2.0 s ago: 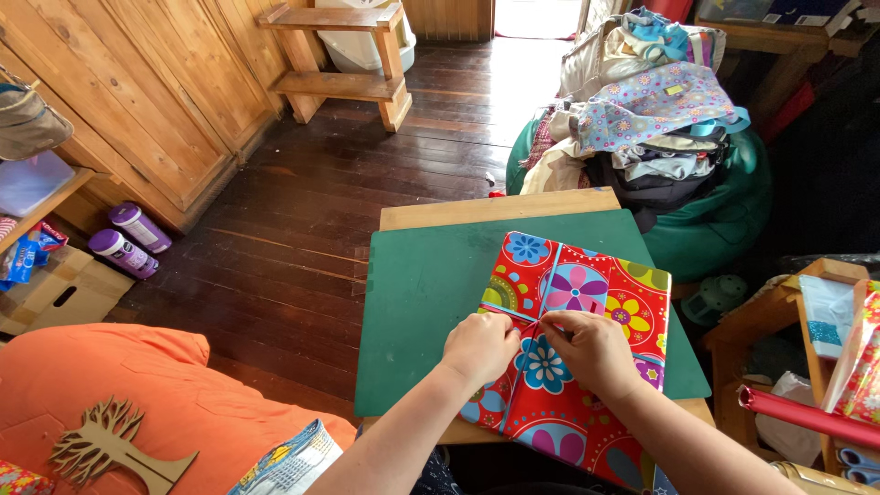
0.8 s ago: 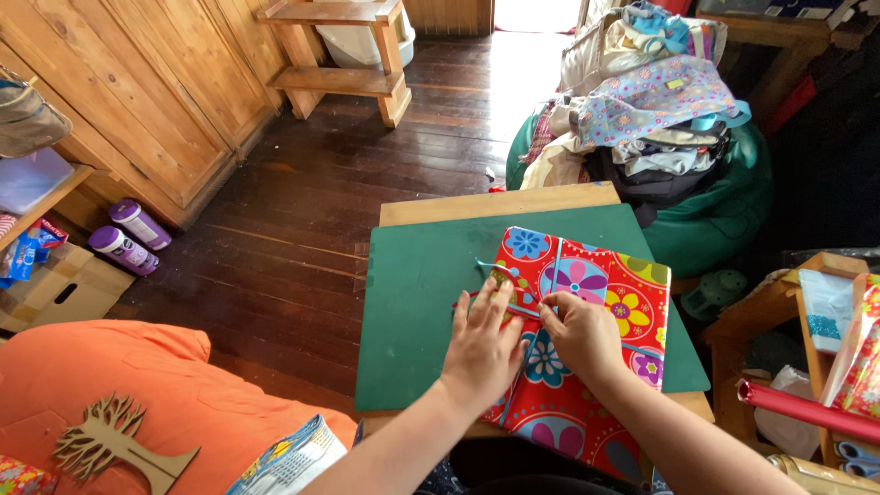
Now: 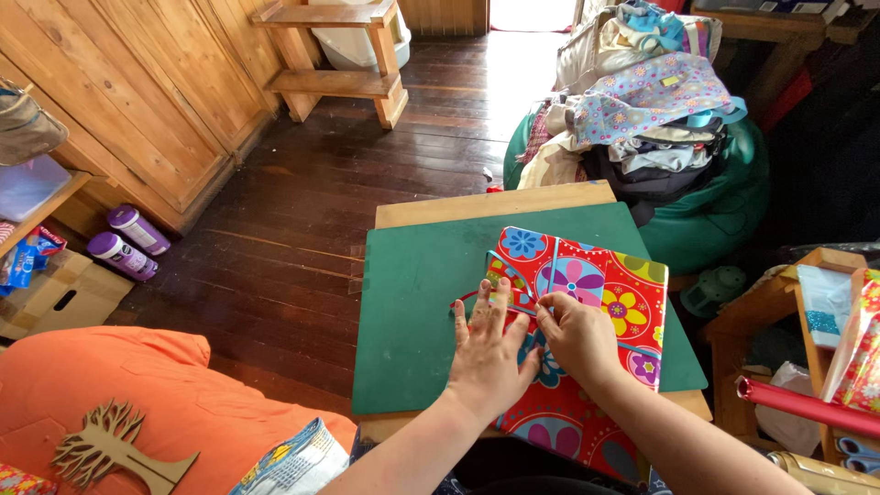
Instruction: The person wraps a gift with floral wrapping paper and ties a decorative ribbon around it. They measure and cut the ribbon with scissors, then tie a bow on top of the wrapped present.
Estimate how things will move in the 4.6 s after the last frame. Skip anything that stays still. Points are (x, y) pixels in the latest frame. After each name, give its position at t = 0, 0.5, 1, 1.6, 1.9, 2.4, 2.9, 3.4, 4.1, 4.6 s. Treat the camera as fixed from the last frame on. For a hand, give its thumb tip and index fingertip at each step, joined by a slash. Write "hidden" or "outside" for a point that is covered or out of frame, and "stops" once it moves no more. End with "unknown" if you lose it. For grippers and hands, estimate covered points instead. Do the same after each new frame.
left hand: (538, 356)/(522, 318) (528, 355)/(508, 319) (537, 354)/(520, 305) (529, 351)/(511, 310) (541, 348)/(520, 299) (530, 346)/(530, 302) (536, 319)/(532, 316) (509, 340)/(514, 332) (490, 354)/(491, 350) (529, 354)/(515, 351)

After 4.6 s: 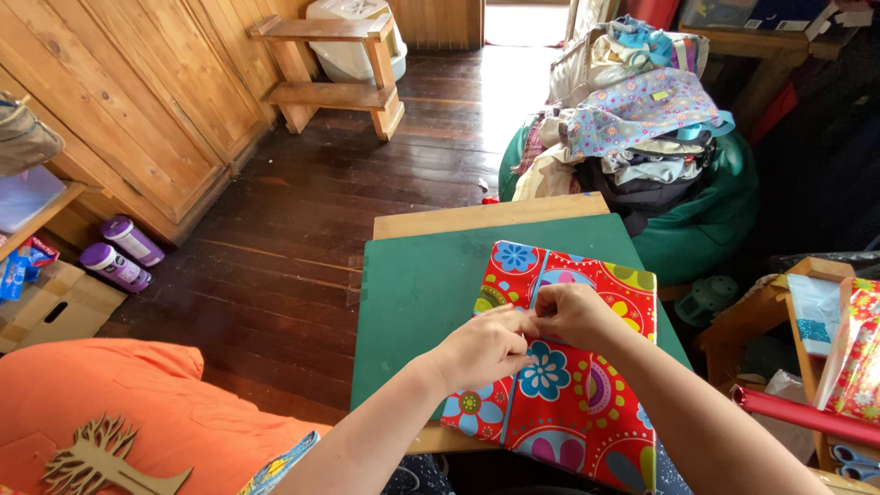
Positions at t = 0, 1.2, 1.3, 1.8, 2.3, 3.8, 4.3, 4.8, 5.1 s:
thin blue and red ribbon: (531, 325) (520, 314) (524, 315) (528, 309) (531, 310) (533, 291) (525, 324) stops
left hand: (528, 361)/(513, 358) (539, 319)/(538, 330) (537, 317)/(539, 327) (529, 307)/(535, 317) (525, 300)/(533, 310) (525, 337)/(527, 331) (514, 369)/(523, 363) (487, 304)/(492, 315) (508, 313)/(498, 318)
right hand: (528, 327)/(542, 316) (524, 244)/(519, 223) (539, 245)/(532, 213) (540, 313)/(534, 317) (555, 283)/(547, 300) (531, 299)/(534, 295) (529, 287)/(535, 285) (552, 253)/(544, 263) (532, 319)/(537, 312)

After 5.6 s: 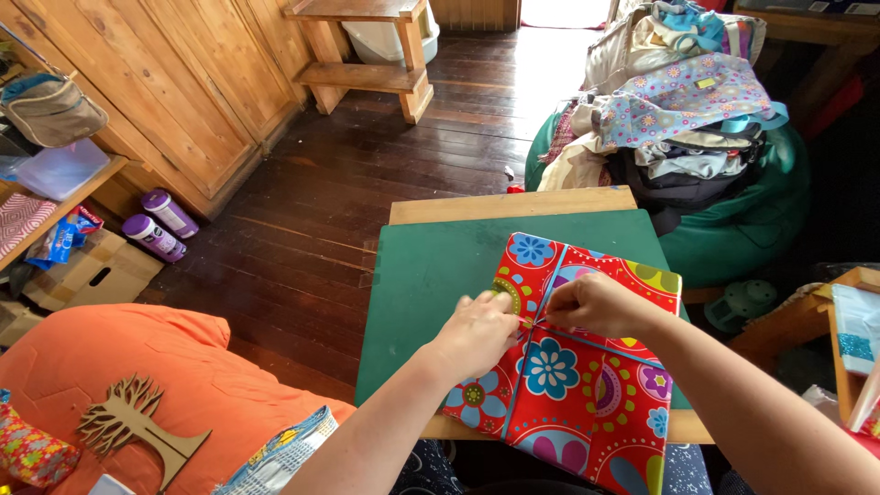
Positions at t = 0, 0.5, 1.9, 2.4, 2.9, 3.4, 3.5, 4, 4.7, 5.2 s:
thin blue and red ribbon: (533, 325) (541, 322) (538, 309) (530, 307) (535, 312) (542, 314) (541, 315) (534, 309) stops
left hand: (513, 343)/(511, 340) (539, 309)/(535, 313) (541, 306)/(537, 311) (532, 306)/(524, 304) (533, 311)/(525, 306) (539, 314)/(529, 311) (538, 315)/(528, 312) (533, 307)/(524, 304) stops
right hand: (552, 321)/(550, 317) (548, 330)/(553, 327) (544, 317)/(543, 314) (544, 312)/(532, 293) (546, 310)/(544, 306) (552, 303)/(546, 296) (553, 297)/(549, 298) (545, 309)/(544, 309) (541, 327)/(540, 316) (534, 322)/(540, 292)

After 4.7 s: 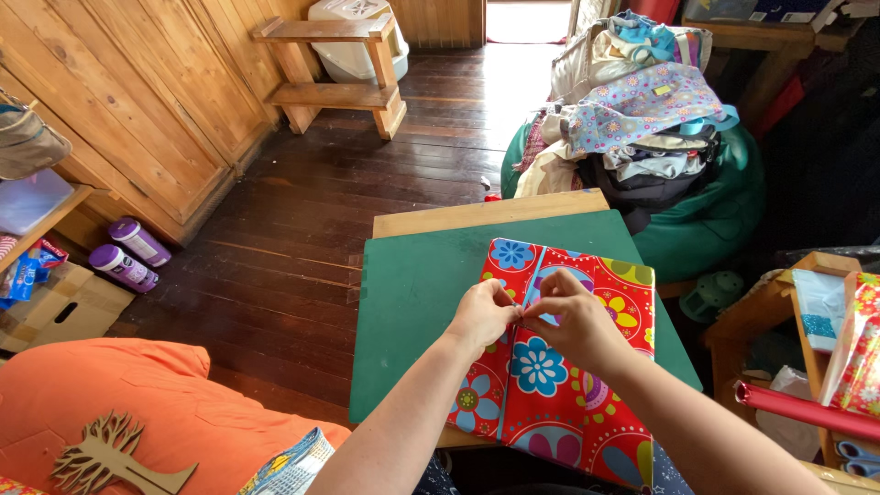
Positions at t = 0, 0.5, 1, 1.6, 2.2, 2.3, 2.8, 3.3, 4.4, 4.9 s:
left hand: (522, 310)/(512, 309) (518, 308)/(511, 308) (512, 307)/(505, 310) (511, 315)/(506, 320) (512, 323)/(503, 324) (513, 324)/(504, 324) (516, 322)/(506, 324) (500, 328)/(498, 326) (500, 321)/(496, 318) (503, 314)/(500, 316)
right hand: (528, 327)/(526, 316) (521, 323)/(524, 293) (521, 318)/(530, 295) (515, 329)/(511, 313) (522, 325)/(522, 316) (524, 327)/(524, 318) (528, 317)/(525, 321) (536, 308)/(540, 308) (533, 319)/(532, 310) (513, 332)/(512, 321)

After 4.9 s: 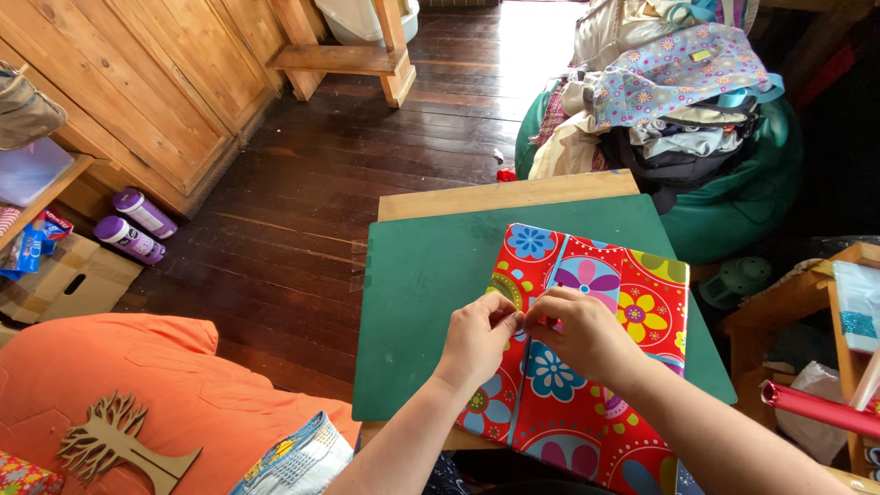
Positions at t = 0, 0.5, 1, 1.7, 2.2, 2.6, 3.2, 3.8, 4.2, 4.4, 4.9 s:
thin blue and red ribbon: (524, 322) (520, 316) (523, 322) (527, 329) (525, 322) (530, 328) (543, 329) (530, 316) (532, 310) stops
left hand: (520, 311)/(516, 313) (515, 308)/(508, 309) (515, 314)/(510, 302) (523, 344)/(524, 329) (537, 352)/(534, 342) (493, 324)/(493, 317) (536, 320)/(522, 319) (538, 324)/(523, 315) (534, 322)/(522, 317) stops
right hand: (530, 332)/(530, 321) (528, 323)/(527, 311) (529, 321)/(528, 316) (518, 314)/(519, 305) (510, 308)/(515, 304) (549, 275)/(543, 266) (572, 334)/(569, 330) (526, 299)/(538, 296) (527, 295)/(531, 295) (530, 289)/(533, 292) (548, 301)/(545, 289)

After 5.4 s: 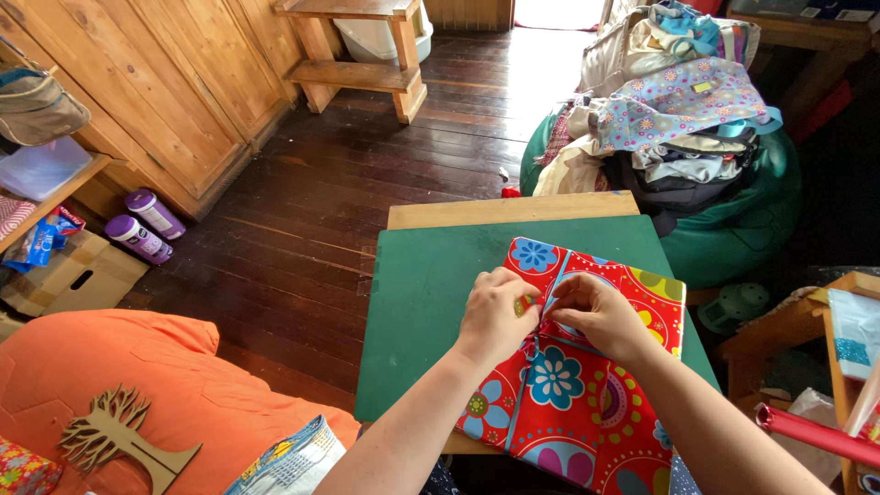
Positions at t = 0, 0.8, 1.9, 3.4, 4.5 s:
left hand: (532, 309)/(532, 291) (540, 314)/(540, 311) (543, 316)/(534, 316) stops
right hand: (556, 314)/(555, 298) (552, 321)/(559, 297) (548, 323)/(559, 305) (549, 322)/(561, 308) (551, 326)/(553, 320)

